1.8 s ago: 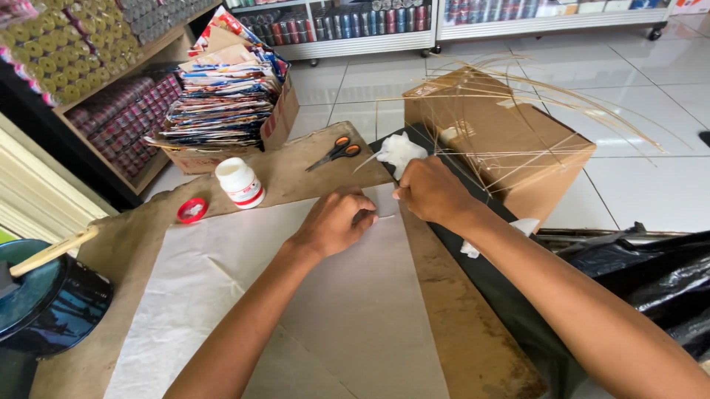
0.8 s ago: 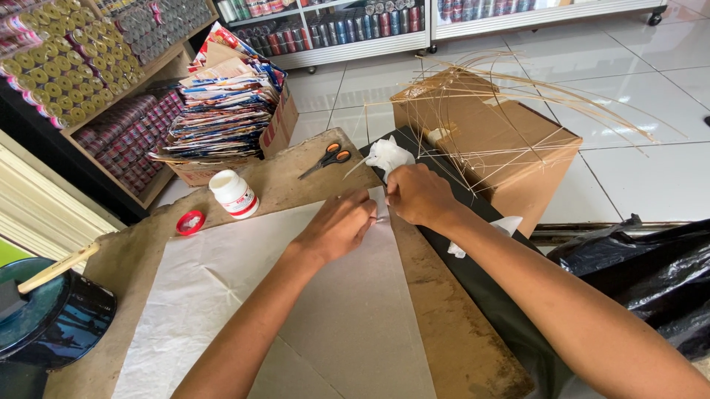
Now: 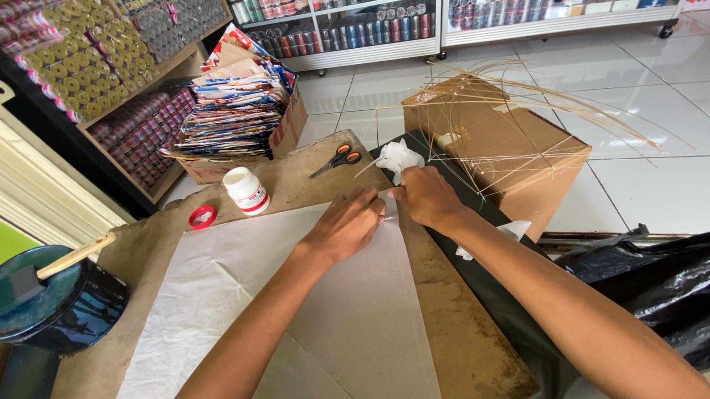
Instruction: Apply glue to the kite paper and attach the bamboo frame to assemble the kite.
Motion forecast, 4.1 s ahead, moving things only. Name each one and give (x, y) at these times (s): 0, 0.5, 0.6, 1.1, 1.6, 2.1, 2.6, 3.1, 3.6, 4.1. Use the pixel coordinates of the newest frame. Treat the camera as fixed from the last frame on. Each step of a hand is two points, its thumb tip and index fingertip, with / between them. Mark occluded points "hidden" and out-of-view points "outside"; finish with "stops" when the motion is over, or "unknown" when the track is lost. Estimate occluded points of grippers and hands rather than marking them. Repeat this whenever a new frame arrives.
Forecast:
white kite paper with bamboo frame: (283, 327) (282, 327) (282, 328) (284, 328) (282, 328) (281, 326) (279, 323) (268, 333) (259, 314) (203, 312)
left hand: (375, 218)/(376, 219) (375, 215)/(375, 214) (375, 215)/(376, 213) (373, 210)/(371, 211) (371, 204)/(367, 205) (369, 197)/(365, 199) (360, 182)/(359, 180) (347, 171)/(345, 171) (320, 141)/(320, 143) (263, 110)/(270, 110)
right hand: (399, 190)/(405, 199) (402, 188)/(400, 193) (403, 187)/(401, 193) (401, 183)/(410, 201) (401, 194)/(393, 197) (394, 178)/(397, 192) (377, 147)/(366, 159) (353, 172)/(353, 165) (369, 100)/(333, 131) (337, 114)/(320, 129)

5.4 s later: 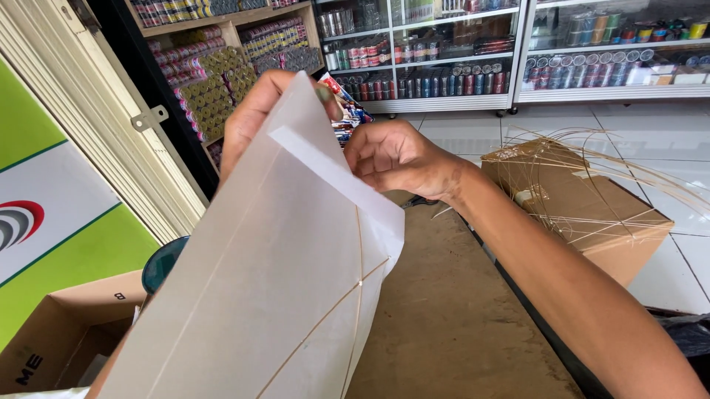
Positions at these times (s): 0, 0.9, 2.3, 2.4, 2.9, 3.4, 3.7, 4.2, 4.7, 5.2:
white kite paper with bamboo frame: (266, 310) (257, 328) (353, 348) (352, 351) (352, 372) (361, 383) (362, 382) (363, 378) (365, 378) (367, 374)
left hand: (298, 108)/(318, 111) (266, 101)/(271, 118) (261, 239)/(267, 232) (260, 247)/(266, 238) (261, 292)/(271, 279) (270, 275)/(281, 274) (303, 284)/(307, 270) (348, 277)/(356, 274) (338, 264)/(349, 262) (320, 272)/(330, 263)
right hand: (356, 186)/(349, 170) (345, 177)/(339, 154) (356, 227)/(346, 224) (360, 223)/(352, 224) (372, 250)/(362, 225) (399, 248)/(398, 235) (401, 260)/(400, 239) (398, 261)/(394, 247) (406, 265)/(403, 254) (405, 253)/(409, 256)

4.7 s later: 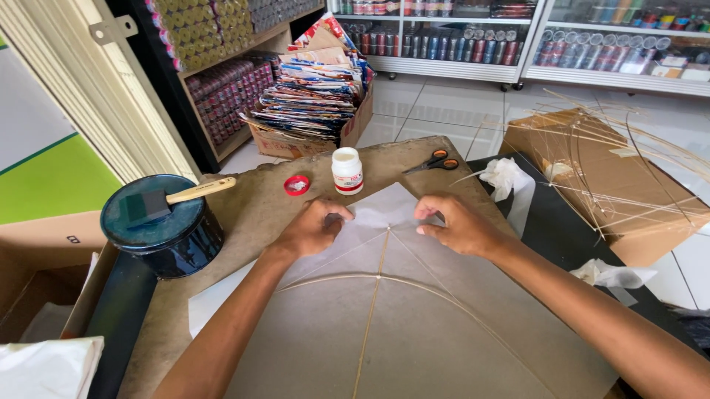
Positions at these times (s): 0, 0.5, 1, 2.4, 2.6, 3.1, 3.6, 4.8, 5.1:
white kite paper with bamboo frame: (364, 349) (367, 346) (363, 350) (368, 345) (368, 345) (368, 344) (371, 339) (395, 339) (392, 338)
left hand: (340, 223)/(353, 221) (320, 230)/(331, 221) (313, 231)/(323, 226) (313, 225)/(312, 218) (310, 221)/(312, 214) (291, 233)/(290, 228) (365, 251)/(370, 226) (377, 275)/(371, 233) (410, 282)/(412, 232)
right hand: (421, 230)/(417, 219) (420, 217)/(424, 222) (429, 219)/(442, 222) (432, 224)/(442, 228) (431, 227)/(438, 225) (437, 213)/(438, 217) (434, 230)/(439, 227) (443, 216)/(444, 218) (446, 216)/(443, 219)

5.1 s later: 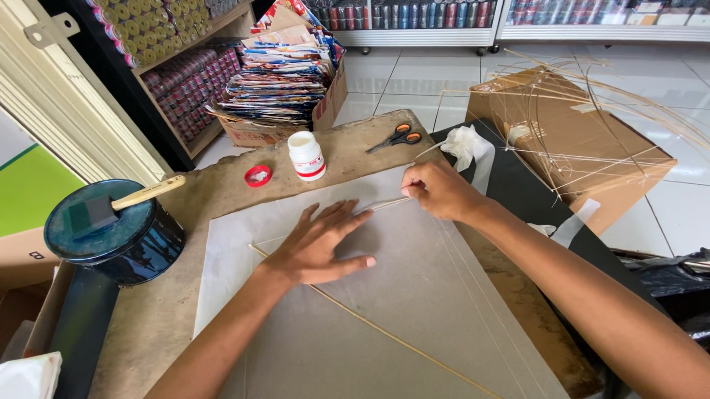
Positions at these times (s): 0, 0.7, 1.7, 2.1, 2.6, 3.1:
white kite paper with bamboo frame: (361, 318) (360, 319) (350, 314) (335, 308) stops
left hand: (370, 262)/(371, 211) (369, 268)/(364, 217) (398, 292)/(399, 230) (402, 297)/(406, 230) (399, 296)/(401, 231) (445, 300)/(448, 265)
right hand: (408, 191)/(406, 194) (407, 181)/(424, 190) (403, 150)/(405, 149) (419, 145)/(395, 131) (404, 149)/(390, 138) (402, 161)/(406, 150)

